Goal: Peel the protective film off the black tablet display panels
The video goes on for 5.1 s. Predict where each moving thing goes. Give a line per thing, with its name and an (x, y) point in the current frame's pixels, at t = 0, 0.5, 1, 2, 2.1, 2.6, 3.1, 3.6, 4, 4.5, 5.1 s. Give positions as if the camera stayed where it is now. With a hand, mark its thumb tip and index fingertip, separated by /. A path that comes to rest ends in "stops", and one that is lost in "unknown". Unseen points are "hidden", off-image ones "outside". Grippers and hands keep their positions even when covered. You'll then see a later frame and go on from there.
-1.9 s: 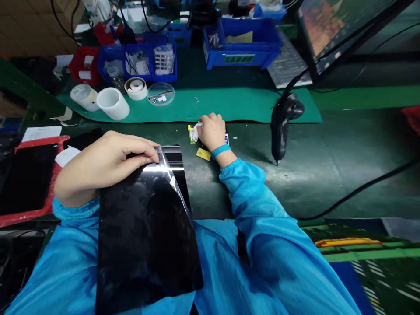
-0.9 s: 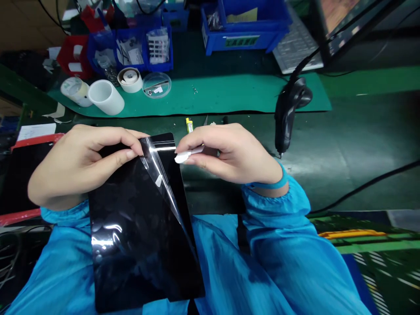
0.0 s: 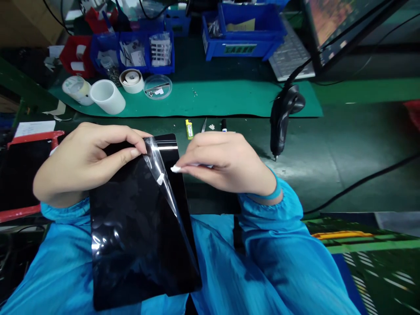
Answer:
black tablet display panel with protective film: (143, 223) (144, 225) (145, 227) (154, 189) (162, 168) (156, 140) (147, 153) (147, 151) (142, 139) (143, 135) (152, 153)
white wiping cloth: (177, 168) (225, 275) (179, 165) (217, 133) stops
left hand: (142, 151)/(147, 155) (140, 150)/(143, 152) (143, 150)/(147, 152) (112, 123)/(106, 119) (93, 104)/(80, 96) (66, 97)/(55, 94) (50, 129)/(15, 126) (44, 133)/(10, 132) (39, 135)/(11, 146) (45, 138)/(37, 154) (47, 120)/(20, 119)
right hand: (181, 173)/(178, 176) (225, 272)/(234, 270) (185, 172)/(185, 174) (218, 232)/(192, 211) (250, 181)/(189, 175) (211, 137)/(218, 87) (225, 118)/(228, 102) (225, 118)/(227, 103) (225, 120)/(227, 109) (222, 125)/(224, 112) (224, 127)/(226, 110)

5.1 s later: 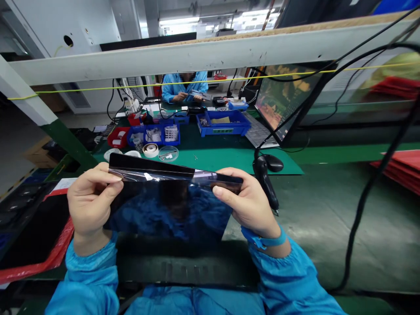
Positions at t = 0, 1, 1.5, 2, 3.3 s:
black tablet display panel with protective film: (172, 201) (164, 195) (179, 194) (172, 199) (171, 201)
right hand: (211, 188)/(213, 177) (207, 185)/(208, 174) (194, 187)/(197, 177) (181, 195)/(177, 185) (176, 197)/(178, 191)

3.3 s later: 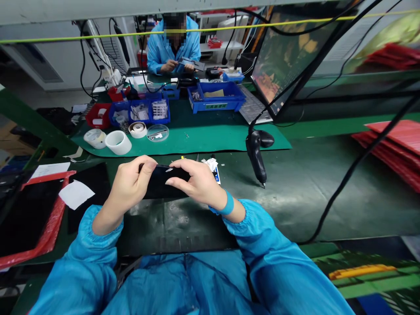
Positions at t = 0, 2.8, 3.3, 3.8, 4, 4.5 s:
black tablet display panel with protective film: (159, 182) hidden (172, 181) (154, 180) stops
right hand: (165, 177)/(167, 170) (194, 154)/(198, 152) (186, 157)/(186, 163) (221, 132)/(229, 157) (203, 139)/(212, 154) (202, 154)/(204, 157)

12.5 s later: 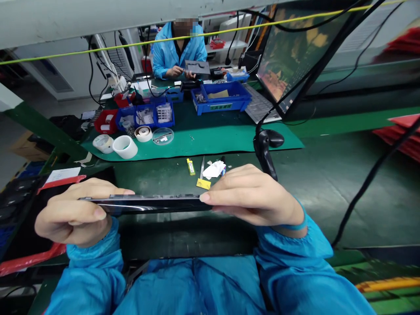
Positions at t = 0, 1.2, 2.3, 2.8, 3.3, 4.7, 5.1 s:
black tablet display panel with protective film: (161, 205) (158, 212) (162, 206) (162, 203) (165, 212) (156, 205) (159, 195)
left hand: (115, 207)/(96, 216) (114, 233)/(110, 232) (121, 200)/(128, 202) (87, 170)/(97, 180) unknown
right hand: (219, 209)/(199, 202) (220, 205)/(188, 206) (201, 209)/(176, 197) (214, 198)/(219, 191) (214, 194)/(217, 188) (211, 188)/(213, 175) (208, 197)/(216, 183)

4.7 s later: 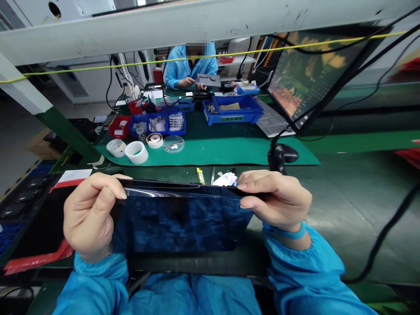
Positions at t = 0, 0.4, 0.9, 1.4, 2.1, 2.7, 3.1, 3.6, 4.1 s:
black tablet display panel with protective film: (180, 217) (184, 206) (172, 203) (165, 195) (164, 191) (173, 185) (178, 187) stops
small yellow lighter-shaped tool: (201, 176) (201, 176) (201, 176) (201, 176) (211, 160) (211, 172) (212, 175) stops
left hand: (111, 184)/(123, 195) (112, 184)/(123, 194) (139, 166)/(141, 169) (152, 166)/(154, 167) (152, 168)/(156, 172) (160, 175)/(164, 178) (165, 181)/(170, 183) (165, 183)/(169, 185) (166, 183)/(170, 187)
right hand: (234, 203)/(237, 190) (233, 213)/(244, 199) (246, 157)/(240, 162) (237, 171)/(230, 167) (211, 164)/(207, 156) (201, 171)/(204, 169) (200, 172)/(203, 164) (201, 173)/(206, 168) (201, 175)/(206, 172)

